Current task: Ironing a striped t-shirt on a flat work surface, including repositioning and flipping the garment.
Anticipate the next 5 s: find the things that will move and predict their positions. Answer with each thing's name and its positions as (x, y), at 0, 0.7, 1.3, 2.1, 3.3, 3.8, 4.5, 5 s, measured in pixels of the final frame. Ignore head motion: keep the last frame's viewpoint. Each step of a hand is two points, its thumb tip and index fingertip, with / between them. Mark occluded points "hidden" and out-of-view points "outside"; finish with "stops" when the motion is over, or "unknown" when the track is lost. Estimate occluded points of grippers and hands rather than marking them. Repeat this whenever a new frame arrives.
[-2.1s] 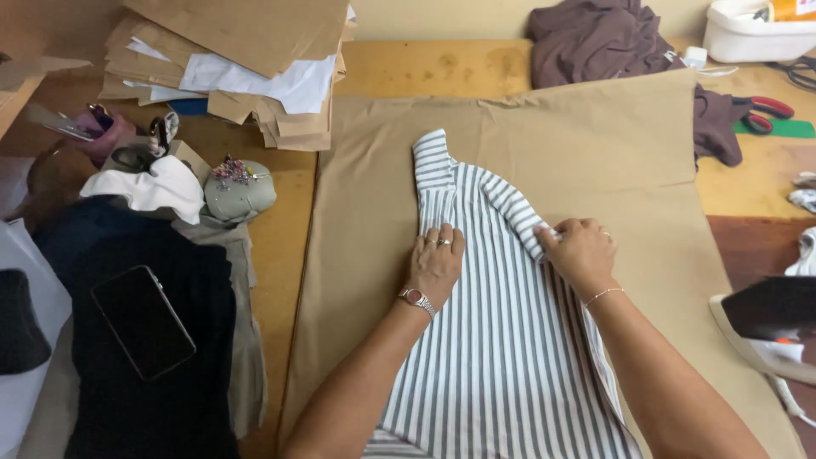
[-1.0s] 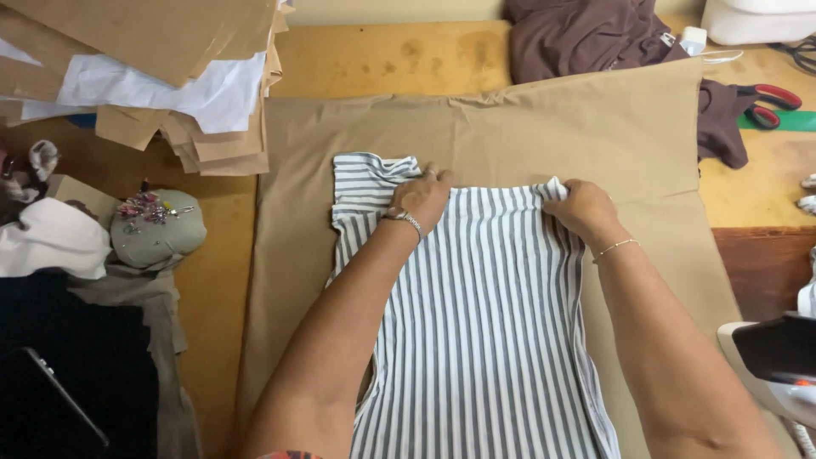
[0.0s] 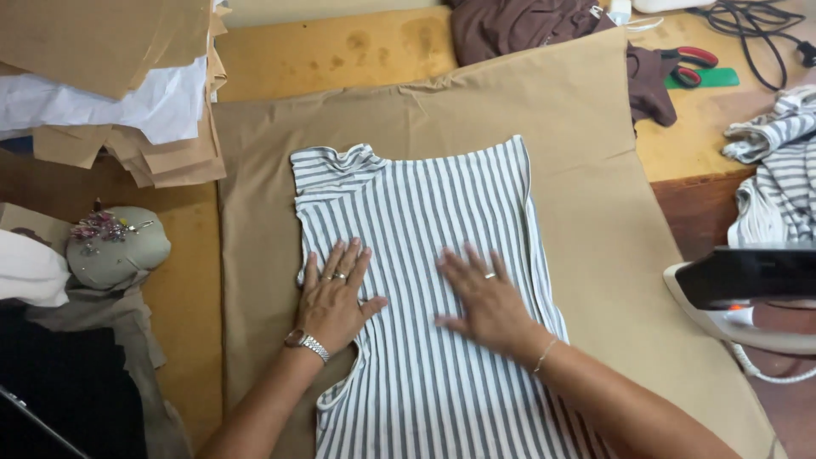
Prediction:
white and grey striped t-shirt: (421, 306) (439, 337) (439, 331) outside (444, 351) (444, 342) (453, 342) (444, 325)
left hand: (389, 300)/(364, 252) (466, 455)/(451, 388) (526, 403)/(528, 389) (382, 384)/(387, 380) outside outside (574, 431)/(581, 426) outside/(585, 445)
right hand: (435, 316)/(444, 260) (556, 443)/(563, 386) (567, 404)/(587, 382) outside (809, 431)/outside (619, 442)/(609, 428) (630, 420)/(623, 418) outside

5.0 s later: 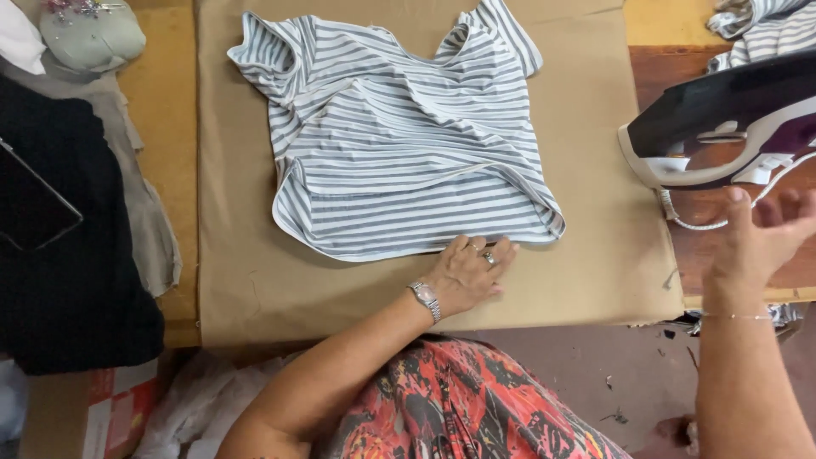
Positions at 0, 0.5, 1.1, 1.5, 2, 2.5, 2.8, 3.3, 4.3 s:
white and grey striped t-shirt: (405, 138) (401, 137) (391, 139) (394, 134) (387, 137) (404, 138) (389, 144) (401, 151) (397, 149)
purple and white steam iron: (720, 128) (715, 151) (603, 288) (498, 261) (494, 261) (490, 268) (482, 269) (342, 265) (485, 289)
left hand: (502, 285)/(513, 245) (398, 258)/(411, 254) (378, 255)/(391, 261) (381, 258)/(391, 263) (308, 252)/(317, 256) (289, 189)/(267, 182) (220, 248)/(223, 229) (229, 248)/(230, 235) (227, 256)/(229, 231)
right hand: (734, 192)/(791, 190) (724, 165)/(735, 176) (596, 275)/(638, 287) (480, 256)/(519, 253) (476, 262)/(520, 252) (478, 279)/(525, 260) (472, 276)/(522, 260) (321, 274)/(362, 255) (473, 293)/(518, 283)

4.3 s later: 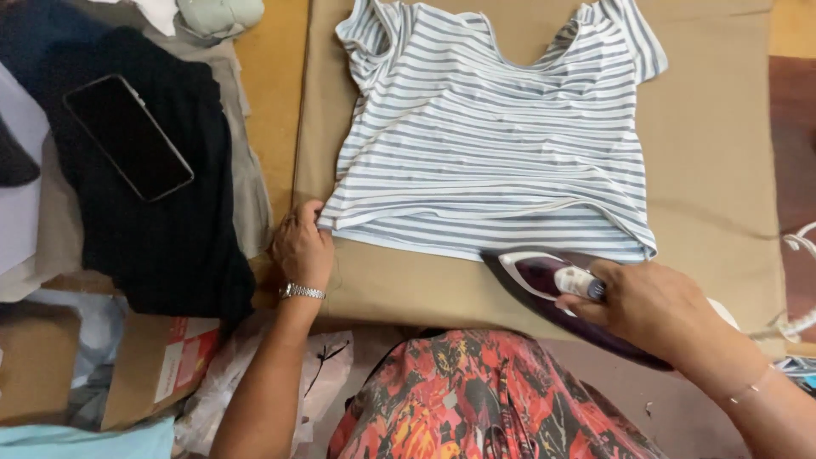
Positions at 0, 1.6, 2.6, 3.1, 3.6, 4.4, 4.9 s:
white and grey striped t-shirt: (495, 143) (378, 146) (478, 168) (474, 159) (481, 182) (485, 175) (483, 130)
purple and white steam iron: (574, 300) outside (800, 195) (647, 129) (674, 214) (643, 28) (611, 22)
right hand: (565, 303)/(614, 300) (615, 270)/(621, 250) (772, 176)/(801, 189) (617, 126)/(647, 129) (645, 256)/(653, 228) (603, 61)/(638, 60) (584, 15)/(607, 7)

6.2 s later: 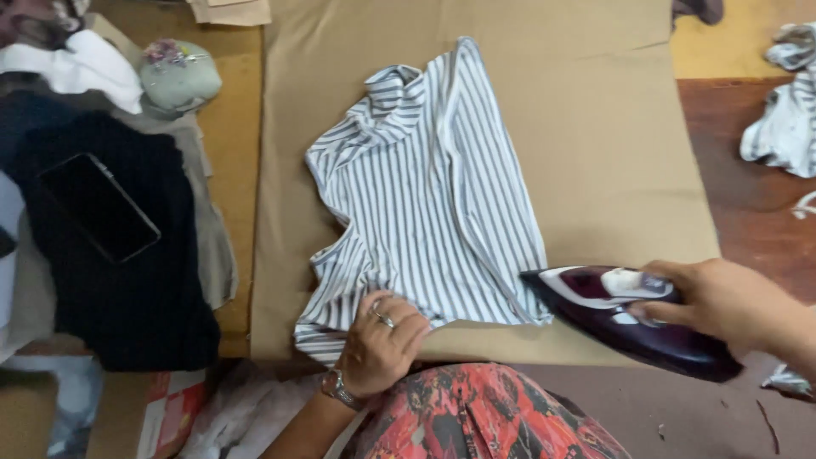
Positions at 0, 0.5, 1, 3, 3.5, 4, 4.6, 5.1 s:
white and grey striped t-shirt: (427, 210) (420, 214) (428, 214) (354, 140) (443, 199) (452, 127) (416, 155) (428, 187)
purple and white steam iron: (627, 316) (668, 239) (702, 174) (744, 150) stops
left hand: (428, 324)/(423, 323) (296, 209)/(294, 203) (353, 131)/(334, 111) (57, 158)/(60, 78) (174, 273)/(178, 212) (278, 174)/(288, 144) (305, 270)/(295, 252) (303, 305)/(314, 295)

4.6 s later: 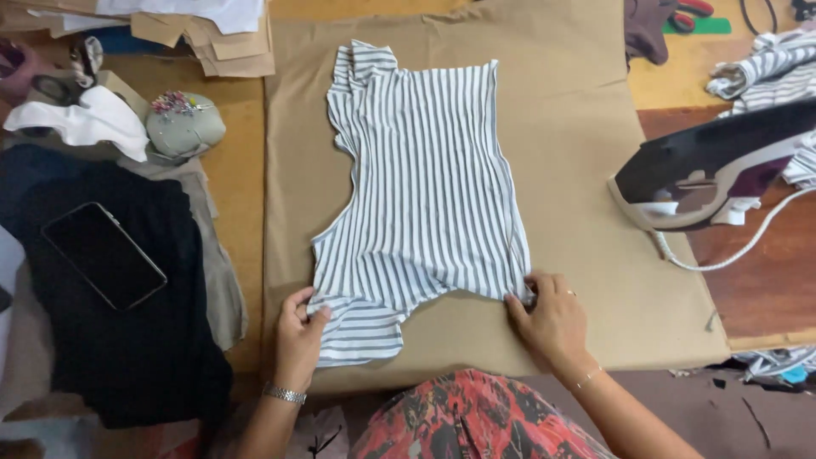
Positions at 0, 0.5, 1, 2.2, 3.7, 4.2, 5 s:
white and grey striped t-shirt: (421, 191) (435, 220) (436, 213) (441, 231) (448, 191) (451, 184) (442, 185)
left hand: (325, 307)/(312, 290) (325, 342)/(333, 331) (486, 322)/(490, 287) (525, 204)/(537, 211) (498, 96)/(488, 79) (494, 67)/(486, 68) (507, 108)/(504, 93)
right hand: (514, 295)/(531, 283) (554, 300)/(572, 293) (557, 314)/(545, 309) (568, 289)/(580, 300) (509, 184)/(497, 173) (505, 185)/(505, 160) (462, 176)/(486, 142)

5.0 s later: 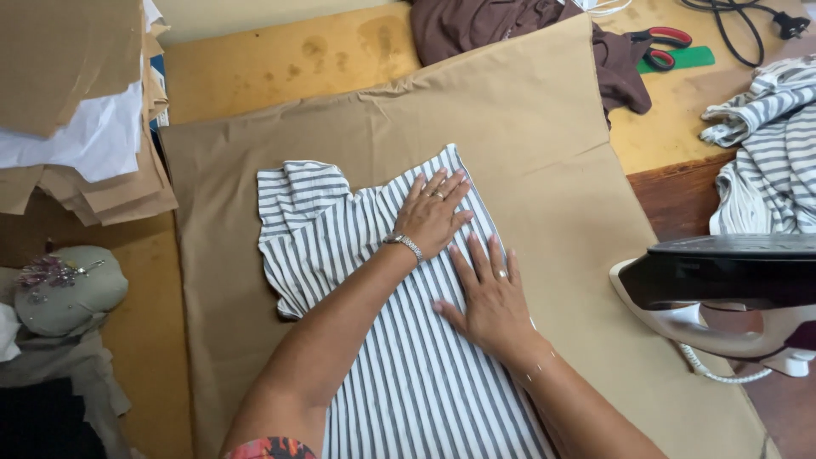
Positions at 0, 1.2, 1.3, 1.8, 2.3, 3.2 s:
white and grey striped t-shirt: (408, 325) (405, 361) (405, 361) (409, 361) (413, 353) (418, 346)
purple and white steam iron: (724, 296) (735, 282) (721, 276) outside outside outside
left hand: (473, 208)/(467, 182) outside outside outside outside outside
right hand: (431, 305)/(455, 251) (714, 348)/(722, 337) (743, 339)/(748, 345) outside outside outside

